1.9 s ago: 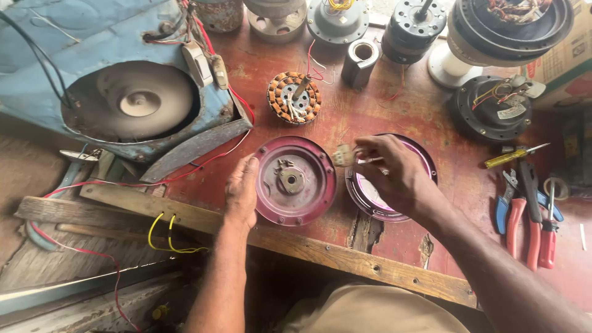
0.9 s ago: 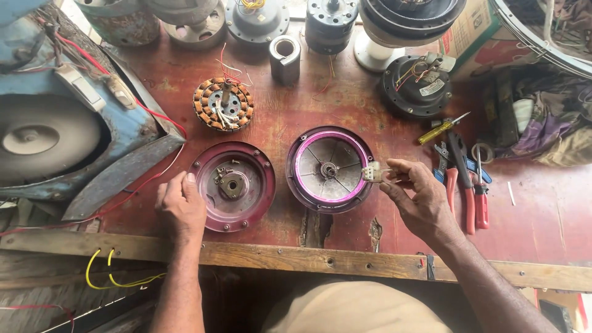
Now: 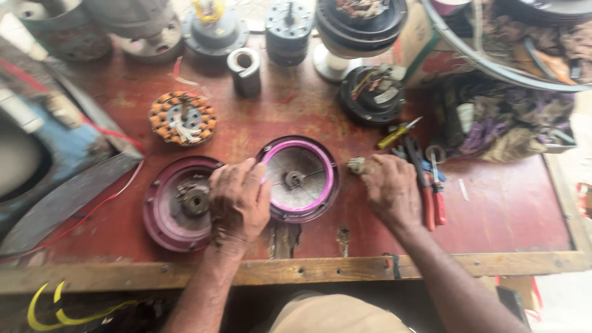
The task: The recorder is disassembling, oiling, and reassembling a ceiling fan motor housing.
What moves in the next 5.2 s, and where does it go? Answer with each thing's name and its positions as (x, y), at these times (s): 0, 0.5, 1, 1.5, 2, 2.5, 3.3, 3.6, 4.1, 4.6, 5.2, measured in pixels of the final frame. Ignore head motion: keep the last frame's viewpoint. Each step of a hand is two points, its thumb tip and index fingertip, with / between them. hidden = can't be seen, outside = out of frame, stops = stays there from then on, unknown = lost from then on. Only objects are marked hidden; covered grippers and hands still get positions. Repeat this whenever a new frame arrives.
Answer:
yellow-handled screwdriver: (398, 134) (398, 134) (398, 134) (398, 134) (398, 134) (398, 134) (398, 134) (398, 134) (395, 138) (306, 169) (304, 174)
small black washer: hidden hidden (285, 171) (340, 135) (338, 130) stops
left hand: (270, 181)/(262, 163) (261, 162)/(255, 153) (264, 160)/(254, 145) (288, 178)/(287, 173) (283, 178)/(290, 180) (288, 172)/(293, 172) (271, 167)/(259, 144) (275, 172)/(265, 145) (273, 167)/(276, 155) (292, 181)/(289, 166) (292, 178)/(291, 167)
right hand: (367, 174)/(378, 156) (319, 192)/(332, 166) (298, 186)/(290, 161) (338, 140)/(340, 131) (316, 174)/(314, 162) (312, 183)/(308, 169) (309, 183)/(306, 169) (321, 157)/(325, 152) (390, 133)/(416, 114) (309, 181)/(306, 164) (304, 179)/(303, 172)

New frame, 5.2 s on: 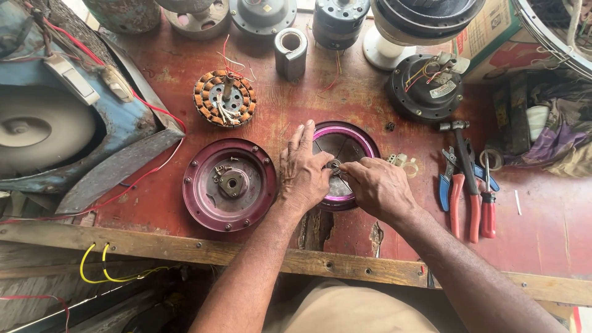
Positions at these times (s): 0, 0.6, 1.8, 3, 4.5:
yellow-handled screwdriver: (344, 170) (342, 169) (402, 188) hidden (403, 195)
thin bearing seal ring: hidden (335, 166) (333, 165) (406, 139) (406, 139)
left hand: (330, 172)/(330, 161) (330, 172)/(331, 160) (330, 164)/(322, 164) (319, 142)/(307, 120) (318, 135)/(311, 117)
right hand: (344, 175)/(343, 167) (343, 173)/(341, 166) (400, 191)/(401, 185) (344, 205)/(345, 191) (329, 190)/(335, 183)

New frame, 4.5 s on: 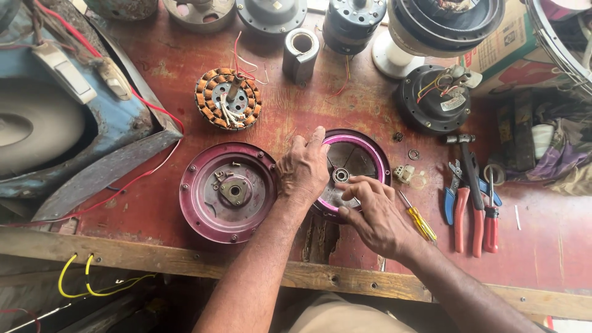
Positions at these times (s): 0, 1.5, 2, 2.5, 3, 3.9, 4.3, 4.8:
dark purple ribbed motor cover: (344, 174) (341, 178) (339, 178) (340, 178) (339, 177) (339, 177) (339, 179) (346, 187)
bright pink rotor ring: (347, 172) (343, 176) (341, 176) (342, 176) (341, 175) (340, 175) (341, 177) (349, 185)
right hand: (340, 209)/(345, 200) (338, 216)/(351, 194) (332, 217)/(341, 189) (328, 219)/(341, 193) (329, 212)/(342, 187) (336, 213)/(348, 185) (334, 211)/(344, 183) (334, 225)/(337, 197)

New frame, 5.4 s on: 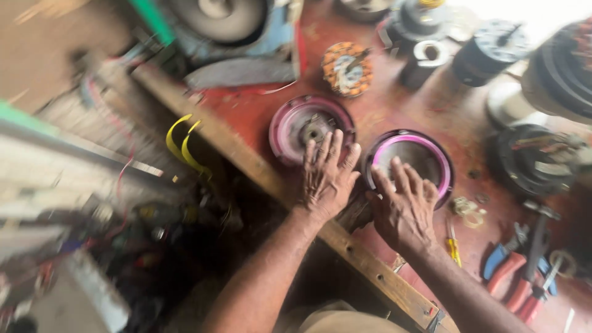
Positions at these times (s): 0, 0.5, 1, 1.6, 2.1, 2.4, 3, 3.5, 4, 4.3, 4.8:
dark purple ribbed motor cover: (408, 173) (408, 173) (408, 173) (408, 173) (408, 173) (408, 173) (408, 173) (408, 173) (427, 188) (419, 189) (415, 189)
bright pink rotor ring: (411, 171) (411, 171) (411, 171) (411, 171) (411, 171) (411, 171) (411, 171) (411, 171) (431, 187) (424, 187) (420, 187)
oil bottle with red nozzle: hidden hidden hidden hidden hidden hidden (272, 164) (404, 164) (470, 194) (464, 209) (454, 212)
left hand: (357, 175)/(357, 144) (235, 193)/(211, 170) (117, 263)/(94, 258) (84, 294)/(77, 280) (87, 304)/(90, 303) (66, 294)/(64, 273) (274, 169)/(263, 129) (413, 178)/(421, 131) (415, 160)/(419, 141) (429, 157)/(427, 140) (430, 154)/(424, 149)
right hand: (370, 196)/(375, 167) (254, 202)/(247, 165) (126, 258)/(105, 227) (82, 285)/(64, 259) (86, 288)/(75, 269) (87, 285)/(56, 253) (278, 185)/(274, 149) (386, 194)/(408, 166) (459, 209)/(486, 194) (455, 221)/(480, 208) (444, 221)/(466, 207)

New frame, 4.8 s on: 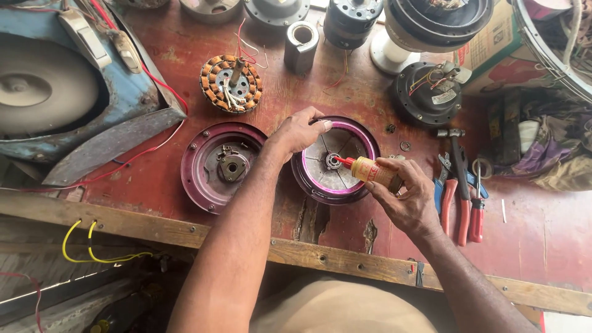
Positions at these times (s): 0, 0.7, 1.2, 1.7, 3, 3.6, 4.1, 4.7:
oil bottle with red nozzle: (372, 171) (373, 172) (370, 173) (371, 173) (379, 171) (397, 138) (388, 115) (388, 120)
left hand: (330, 125)/(324, 119) (331, 125)/(325, 120) (331, 125)/(325, 121) (331, 126)/(324, 119) (333, 127)/(324, 120) (326, 132)/(324, 113) (352, 184)/(345, 150) (329, 162)/(333, 155)
right hand: (368, 184)/(379, 162) (368, 186)/(378, 162) (366, 185)/(376, 162) (366, 186)/(377, 163) (373, 181)/(388, 162) (393, 154)/(398, 118) (370, 125)/(392, 106) (384, 135)/(405, 120)

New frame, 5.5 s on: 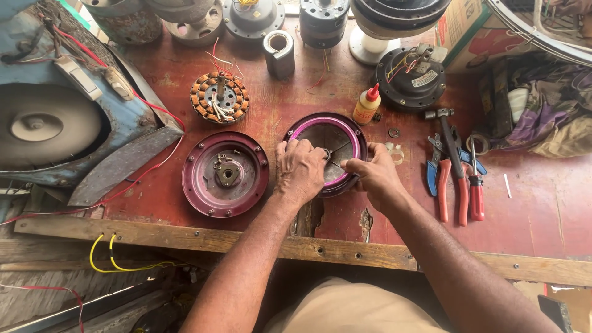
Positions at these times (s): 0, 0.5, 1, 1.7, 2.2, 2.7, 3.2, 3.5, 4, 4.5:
dark purple ribbed motor cover: (326, 154) (324, 145) (301, 115) (288, 142) (306, 145) (315, 154) (318, 159) (322, 168) (342, 155) (304, 144)
bright pink rotor ring: (325, 152) (319, 142) (285, 115) (285, 127) (286, 136) (308, 150) (307, 134) (280, 100) stops
left hand: (324, 159)/(322, 159) (358, 184)/(336, 150) (294, 119)/(301, 110) (265, 125)/(294, 110) (309, 118)/(319, 114) (349, 182)/(336, 164) (342, 161)/(333, 147) (301, 125)/(302, 110) (330, 154)/(329, 160) (291, 151)/(310, 139)
right hand: (345, 162)/(360, 147) (342, 145)/(356, 131) (312, 138)/(318, 111) (316, 194)/(264, 128) (311, 157)/(318, 108) (357, 153)/(345, 147) (356, 161)/(345, 152) (361, 168)/(350, 162) (378, 157)/(372, 145) (322, 192)/(300, 147)

